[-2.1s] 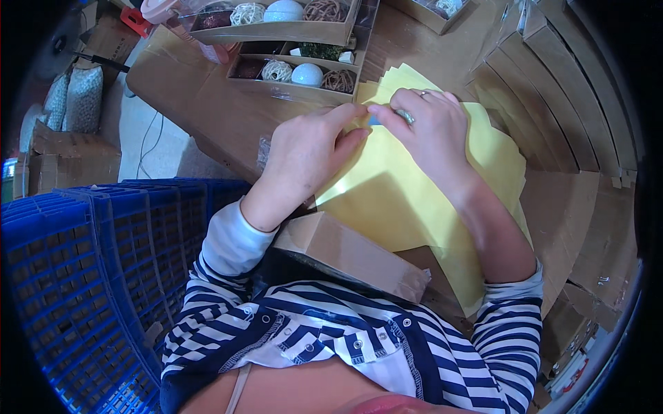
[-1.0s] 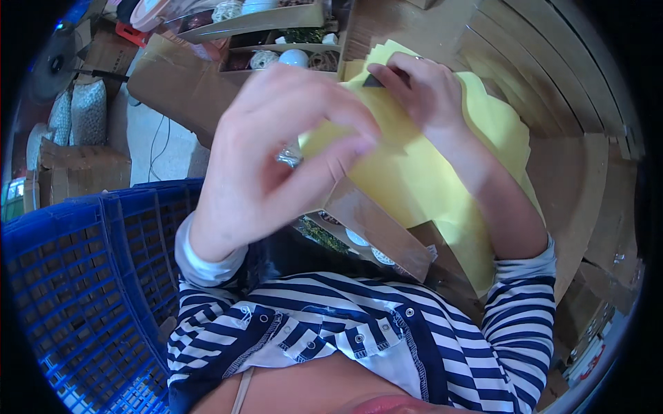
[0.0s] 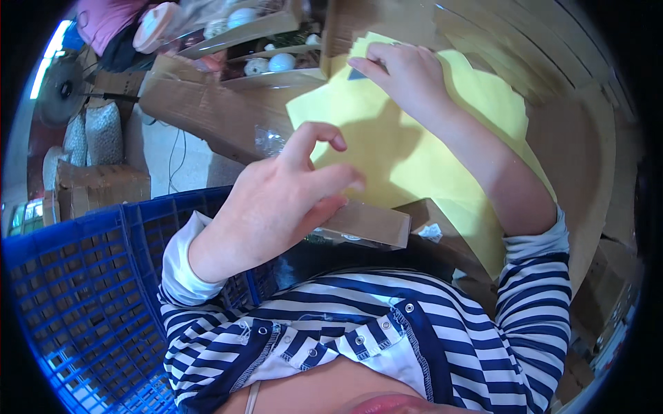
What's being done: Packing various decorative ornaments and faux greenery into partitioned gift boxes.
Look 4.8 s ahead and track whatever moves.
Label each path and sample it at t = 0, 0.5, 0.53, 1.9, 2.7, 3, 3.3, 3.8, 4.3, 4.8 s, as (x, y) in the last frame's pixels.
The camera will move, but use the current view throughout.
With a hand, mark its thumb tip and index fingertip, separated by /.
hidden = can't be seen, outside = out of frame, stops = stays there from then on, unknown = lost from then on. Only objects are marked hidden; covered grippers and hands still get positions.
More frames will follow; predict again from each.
partitioned ornament gift box with clear lid: (354, 228) (296, 243) (294, 242) (594, 143) (603, 130) stops
partitioned ornament gift box with clear lid: (236, 25) (236, 25) (236, 25) (236, 25) (236, 25) (236, 25) outside (385, 167) (393, 193) (367, 211)
utility blade with taped handle: (360, 71) (387, 84) stops
left hand: (333, 202)/(355, 177) (269, 193)/(269, 201) (266, 192)/(268, 199) (266, 129)/(271, 118) (300, 107)/(302, 95) (282, 68)/(262, 17) (248, 57)/(247, 21) (298, 198)/(316, 232) (273, 184)/(292, 109) (310, 218)/(267, 142)
right hand: (352, 64)/(376, 70) (352, 127)/(349, 90) (345, 158)/(337, 115) (616, 194)/(609, 185) (591, 123)/(600, 120) (570, 147)/(583, 130) (487, 212)/(503, 173) (486, 158)/(483, 111) (465, 232)/(494, 163) (450, 238)/(458, 190)

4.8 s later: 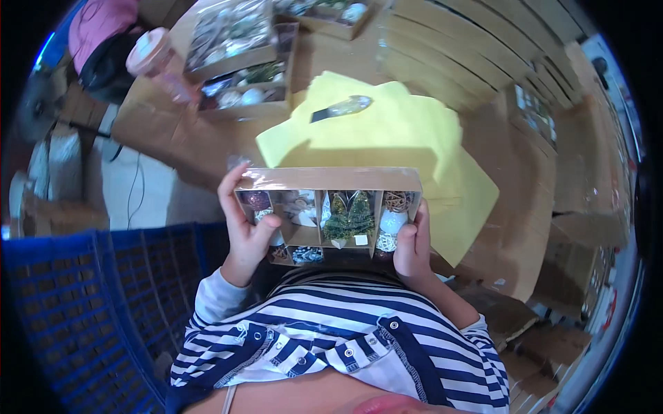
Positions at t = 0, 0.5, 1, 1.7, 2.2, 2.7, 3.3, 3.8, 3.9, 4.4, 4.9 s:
partitioned ornament gift box with clear lid: (327, 215) (325, 244) (351, 155) (313, 246) (331, 253) (322, 251) (322, 251) (322, 251) (322, 251) (337, 255) (336, 260)
utility blade with taped handle: (342, 108) (342, 108) (342, 108) (342, 108) (352, 104) (360, 110) (361, 109) (358, 113) (359, 110) stops
left hand: (279, 224)/(236, 165) (297, 276)/(263, 219) (265, 191)/(265, 158) (302, 264)/(312, 220) (298, 263)/(322, 226) (328, 122)/(324, 108) (328, 124)/(329, 112) (326, 126)/(325, 118) (323, 125)/(322, 117) (328, 236)/(325, 220) (318, 252)/(322, 233)
right hand: (403, 226)/(403, 190) (374, 270)/(360, 217) (359, 245)/(376, 193) (357, 125)/(352, 111) (362, 110)/(363, 102) (369, 111)/(369, 105) (368, 108)/(369, 104) (366, 114)/(365, 109) (369, 109)/(367, 103) stops

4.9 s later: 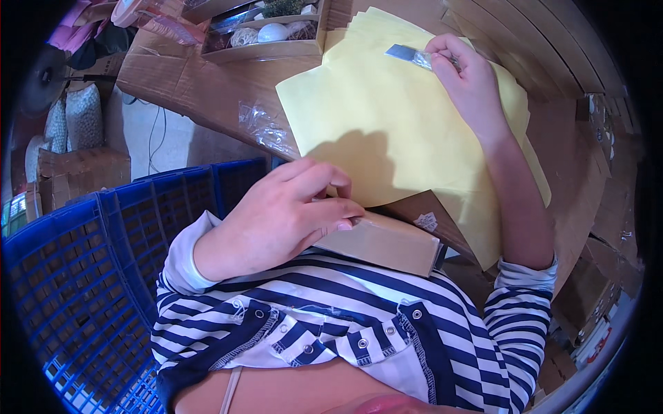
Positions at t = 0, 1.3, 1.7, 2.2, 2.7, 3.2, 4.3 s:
partitioned ornament gift box with clear lid: (363, 238) (341, 233) (325, 232) stops
utility blade with taped handle: (417, 58) (402, 74) (430, 70) (420, 77) (417, 85) (423, 72) (423, 72)
left hand: (343, 235)/(352, 213) (310, 308)/(339, 235) (380, 100)/(379, 92) (380, 105)/(362, 95) (382, 99)/(388, 77) (370, 94)/(365, 88) (291, 264)/(308, 236)
right hand: (433, 59)/(431, 52) (406, 78)/(409, 69) (426, 55)/(415, 50) (411, 73)/(420, 73) (405, 84)/(415, 80) (411, 68)/(421, 68) (412, 67)/(420, 66)

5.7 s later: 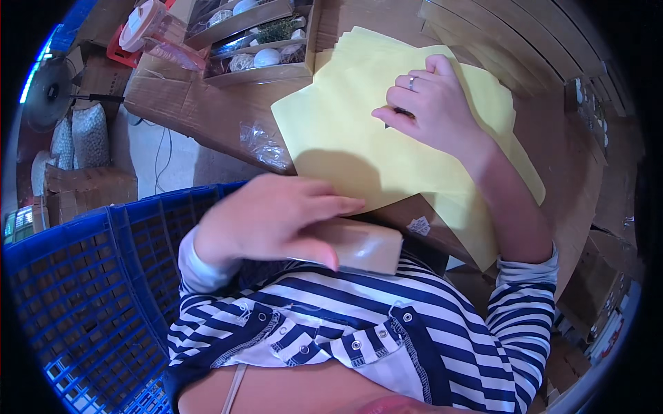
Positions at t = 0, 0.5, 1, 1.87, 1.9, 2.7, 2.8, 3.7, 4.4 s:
partitioned ornament gift box with clear lid: (334, 246) (330, 225) (330, 225) (328, 237) (328, 238) (330, 233) (330, 230) (329, 236) (314, 224)
utility blade with taped handle: (397, 115) (392, 125) (397, 121) (406, 100) (405, 100) (404, 100) (404, 101) (404, 101) (401, 120)
clear round sticker: hidden hidden (377, 148) (311, 215) (311, 214) (305, 217) (305, 213) (307, 208) hidden
left hand: (338, 268)/(356, 202) (361, 162)/(368, 134) (367, 160)/(368, 142) (300, 233)/(288, 216) (300, 232)/(286, 215) (298, 230)/(286, 220) (297, 226)/(287, 214) (296, 263)/(285, 192) (257, 224)/(260, 200)
right hand: (379, 113)/(401, 108) (381, 119)/(397, 114) (379, 120)/(404, 109) (385, 92)/(407, 90) (385, 92)/(408, 90) (382, 94)/(405, 91) (384, 94)/(407, 91) (384, 93)/(406, 91) (381, 106)/(407, 105)

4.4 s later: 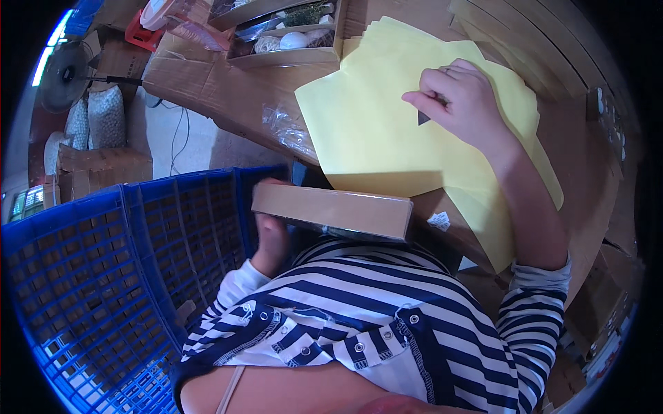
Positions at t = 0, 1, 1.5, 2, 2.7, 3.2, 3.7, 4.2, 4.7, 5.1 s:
partitioned ornament gift box with clear lid: (331, 212) (363, 242) (329, 240) (329, 240) (329, 240) (329, 240) (338, 213) (339, 215) (356, 230) (364, 229)
utility blade with taped handle: (428, 113) (421, 114) (425, 102) (418, 118) (415, 128) (419, 120) (421, 119) (423, 120) (449, 111) (449, 111)
yellow sticker backing sheet: (396, 122) (400, 114) (410, 104) (402, 98) stops
clear round sticker: hidden hidden hidden hidden (393, 140) (340, 203) (319, 185) (333, 186) (338, 208) (335, 206)
left hand: (275, 208)/(278, 184) (374, 272)/(394, 203) (397, 167)/(408, 138) (398, 150)/(390, 112) (395, 150)/(391, 129) (329, 192)/(327, 180) (317, 210)/(311, 165) (328, 258)/(301, 160) (351, 266)/(305, 217) (351, 266)/(312, 217)
right hand: (409, 98)/(435, 98) (401, 97)/(423, 98) (409, 82)/(430, 85) (400, 99)/(422, 95) (394, 107)/(419, 105) (399, 96)/(424, 98) (400, 96)/(425, 98) (404, 96)/(428, 100) (359, 216)/(369, 209) (365, 209)/(368, 202)

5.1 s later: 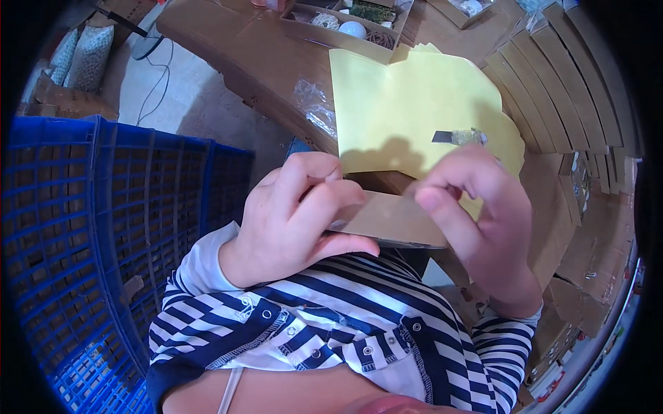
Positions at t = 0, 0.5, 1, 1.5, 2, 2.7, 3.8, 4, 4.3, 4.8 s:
partitioned ornament gift box with clear lid: (383, 219) (377, 222) (382, 225) (378, 223) (383, 225) (440, 219) (524, 212) (576, 198) (579, 175) (585, 179)
left hand: (373, 253)/(351, 195) (369, 261)/(338, 222) (372, 263)/(341, 225) (373, 262)/(342, 223) (379, 263)/(348, 224) (384, 246)/(404, 182) (440, 180)/(460, 121) (372, 92)/(379, 62) (311, 89)/(322, 88) (319, 91)/(325, 92)
right hand: (423, 194)/(433, 187) (388, 194)/(394, 192) (409, 173)/(414, 173) (393, 199)/(400, 187) (402, 223)/(400, 200) (477, 273)/(497, 213) (562, 251)/(558, 243) (588, 243)/(583, 237) (592, 205)/(594, 214) (574, 188)/(584, 181)

